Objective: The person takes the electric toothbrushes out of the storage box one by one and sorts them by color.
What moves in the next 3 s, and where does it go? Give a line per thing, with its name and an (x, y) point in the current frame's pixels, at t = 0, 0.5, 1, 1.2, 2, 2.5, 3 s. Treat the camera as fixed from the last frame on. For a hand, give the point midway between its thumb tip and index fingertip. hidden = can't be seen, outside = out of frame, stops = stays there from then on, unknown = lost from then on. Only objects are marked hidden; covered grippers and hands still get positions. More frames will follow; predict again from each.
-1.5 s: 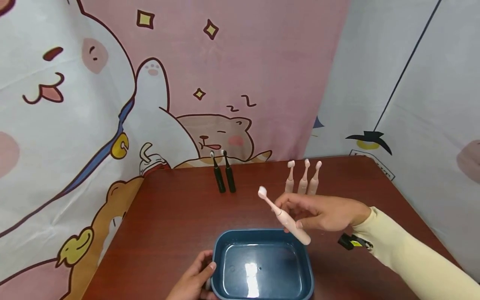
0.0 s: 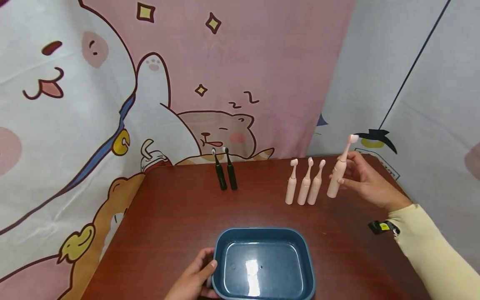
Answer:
pink electric toothbrush: (340, 169) (339, 176) (333, 179) (333, 180) (330, 182) stops
right hand: (344, 170) (342, 176) (337, 180) (336, 180) (333, 183) stops

